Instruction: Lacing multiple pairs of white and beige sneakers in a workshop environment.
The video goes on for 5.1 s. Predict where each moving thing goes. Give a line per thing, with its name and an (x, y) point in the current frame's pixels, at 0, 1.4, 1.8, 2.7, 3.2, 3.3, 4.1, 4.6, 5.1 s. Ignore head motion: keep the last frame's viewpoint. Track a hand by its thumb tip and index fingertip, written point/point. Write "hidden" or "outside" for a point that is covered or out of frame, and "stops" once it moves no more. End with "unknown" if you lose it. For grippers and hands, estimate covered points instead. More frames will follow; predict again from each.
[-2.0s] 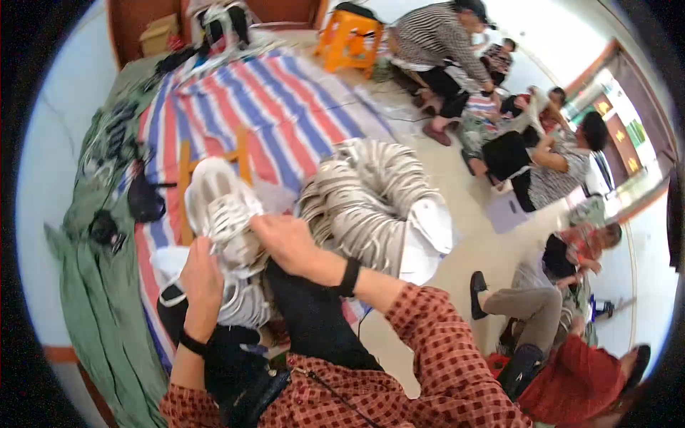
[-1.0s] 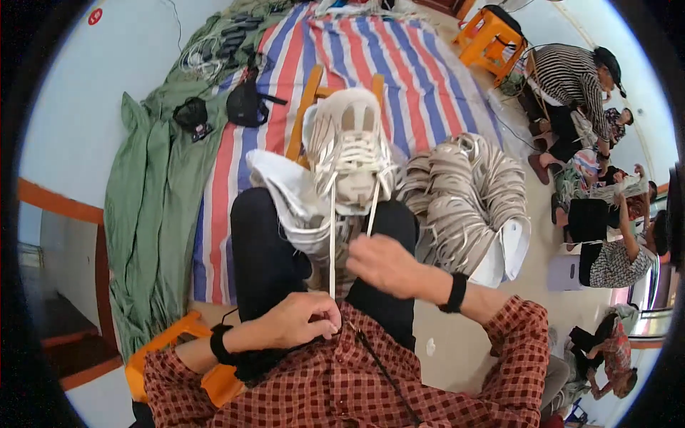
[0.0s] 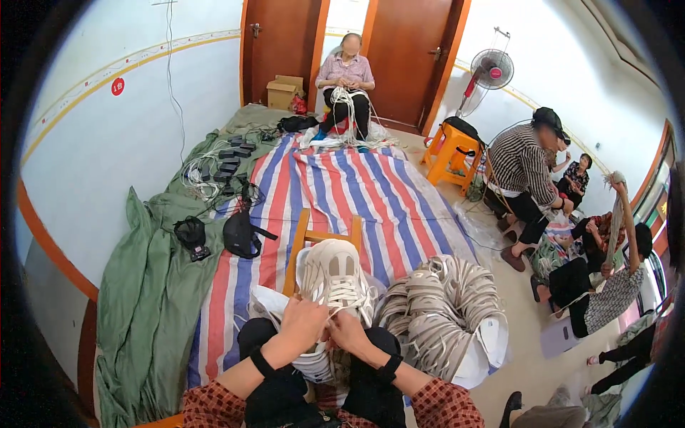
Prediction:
left hand: (324, 322)/(319, 319) (362, 337)/(356, 323) (366, 335)/(364, 341) (311, 380)/(309, 378) (319, 311)/(315, 301) (318, 311)/(315, 301) (351, 346)/(352, 342) (295, 351)/(293, 352) (319, 304)/(314, 298)
right hand: (326, 320)/(328, 322) (388, 332)/(390, 329) (392, 301)/(395, 302) (373, 315)/(372, 319) (365, 310)/(368, 309) (363, 311)/(365, 313) (366, 302)/(368, 299) (367, 303)/(370, 299) (344, 343)/(348, 345)

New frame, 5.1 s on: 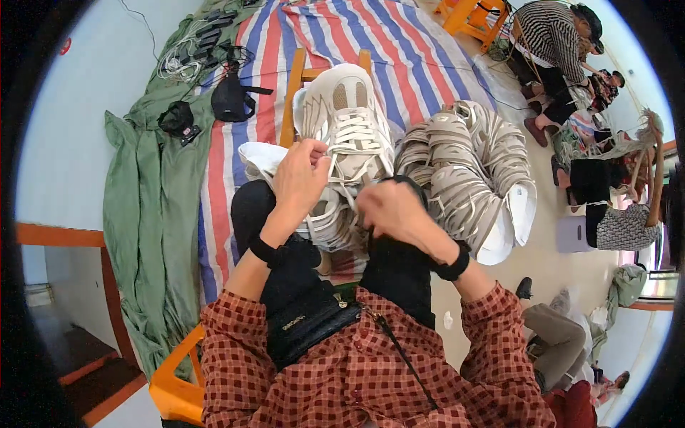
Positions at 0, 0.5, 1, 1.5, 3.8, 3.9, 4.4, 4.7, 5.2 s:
white and beige sneaker upper: (351, 123) (350, 124) (350, 126) (356, 126) (336, 132) (343, 129) (354, 120) (351, 128) (352, 127)
white shoelace: (353, 142) (354, 141) (352, 149) (358, 151) (333, 147) (340, 144) (352, 131) (356, 142) (354, 144)
left hand: (327, 155)/(320, 147) (333, 152)/(327, 155) (320, 192)/(315, 185) (221, 164)/(232, 168) (310, 175)/(310, 161) (311, 177)/(310, 161) (317, 161)/(315, 148) (322, 175)/(328, 162) (357, 264)/(355, 259)
right hand: (361, 203)/(366, 205) (378, 152)/(385, 141) (336, 214)/(334, 205) (456, 176)/(460, 177) (366, 177)/(370, 161) (367, 177)/(373, 160) (378, 166)/(376, 161) (366, 257)/(365, 251) (381, 226)/(380, 223)

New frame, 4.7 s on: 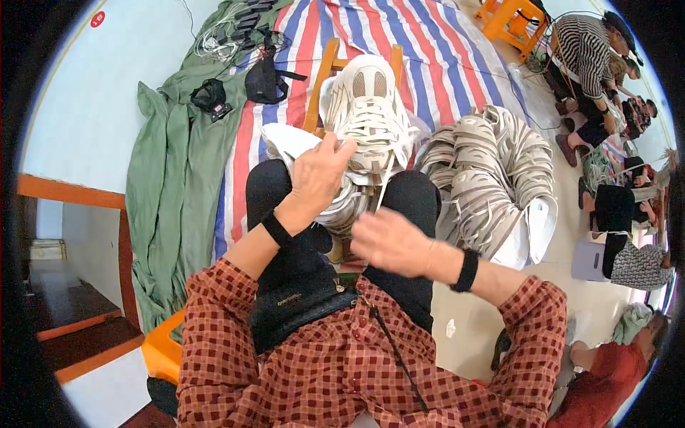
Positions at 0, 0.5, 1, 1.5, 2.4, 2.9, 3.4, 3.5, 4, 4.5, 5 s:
white and beige sneaker upper: (370, 118) (371, 116) (373, 116) (371, 116) (372, 116) (376, 120) (345, 124) (324, 131) (335, 133) (302, 139) (302, 136)
white shoelace: (374, 132) (371, 133) (375, 131) (374, 131) (375, 132) (375, 132) (329, 123) hidden hidden hidden hidden
white and beige sneaker upper: hidden hidden hidden hidden hidden hidden hidden (366, 101) (363, 91) (378, 123) (382, 128)
left hand: (338, 160)/(345, 149) (361, 252)/(359, 247) (346, 131)/(328, 104) (359, 165)/(362, 149) (376, 201)/(369, 196) (335, 215)/(337, 203) (350, 216)/(354, 205) (356, 212)/(366, 192) (372, 186)/(377, 173) (309, 182)/(307, 167) (346, 158)/(340, 155)
right hand: (371, 247)/(370, 240) (389, 217)/(388, 214) (348, 183)/(347, 193) (380, 203)/(382, 212) (416, 150)/(410, 140) (423, 142)/(418, 140) (362, 136)/(374, 122) (325, 162)/(341, 142) (373, 103)/(383, 84) (423, 136)/(428, 123) (424, 157)/(423, 149)

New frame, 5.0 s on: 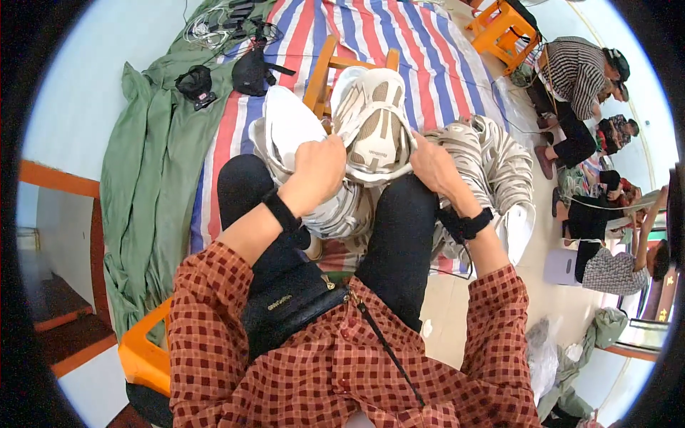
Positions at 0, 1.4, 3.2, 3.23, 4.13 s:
white and beige sneaker upper: (375, 126) (406, 118) (374, 121) stops
white shoelace: hidden (215, 159) (327, 182) (337, 183) (359, 161)
left hand: (339, 153)/(332, 150) (286, 161)/(290, 145) (321, 175)/(316, 174) (341, 183)/(334, 181) (173, 142)/(174, 149)
right hand: (415, 158)/(414, 150) (446, 161)/(447, 153) (363, 187)/(371, 132) (348, 197)/(357, 137) (510, 210)/(505, 192)

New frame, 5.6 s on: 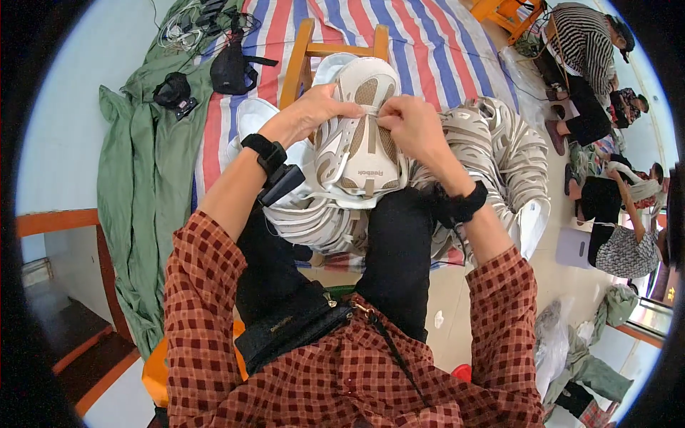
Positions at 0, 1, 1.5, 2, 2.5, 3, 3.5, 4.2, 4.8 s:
white and beige sneaker upper: (362, 132) (359, 132) (344, 141) (344, 141) (352, 141) (350, 142) stops
white shoelace: (368, 110) (365, 110) (352, 116) (352, 116) (353, 111) (352, 117) (352, 115) (347, 117) (345, 252)
left hand: (364, 114)/(363, 101) (330, 88)/(318, 76) (289, 109)/(267, 99) (279, 120)/(274, 112) (331, 102)/(313, 92) (342, 118)/(349, 111) (327, 109)/(312, 92) (312, 108)/(312, 108) (252, 104)/(263, 102)
right hand: (387, 118)/(390, 115) (386, 105)/(391, 86) (378, 131)/(362, 135) (371, 147)/(365, 145) (377, 118)/(381, 111) (369, 120)/(372, 118) (378, 122)/(375, 117) (412, 164)/(406, 153) (369, 272)/(361, 261)

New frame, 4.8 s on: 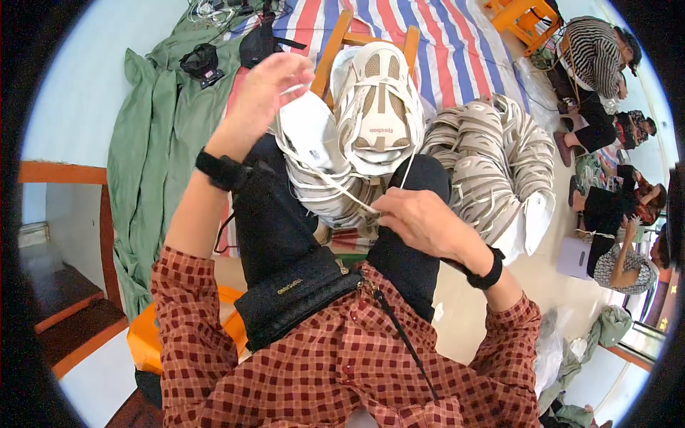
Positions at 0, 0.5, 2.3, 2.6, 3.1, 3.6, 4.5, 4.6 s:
white shoelace: (364, 203) (441, 172) (385, 87) (379, 84) (375, 88) stops
left hand: (297, 57)/(305, 59) (362, 85)/(361, 78) (40, 174)/(45, 157) (296, 115)/(302, 103) (392, 126)/(388, 126) (395, 115)/(394, 122) (386, 112)/(384, 119) (394, 113)/(392, 121)
right hand: (386, 225)/(378, 213) (517, 222)/(508, 200) (556, 222)/(555, 220) (450, 119)/(442, 124) (412, 85)/(410, 88) (403, 81)/(408, 84) (395, 82)/(400, 80) (395, 82)/(401, 82)

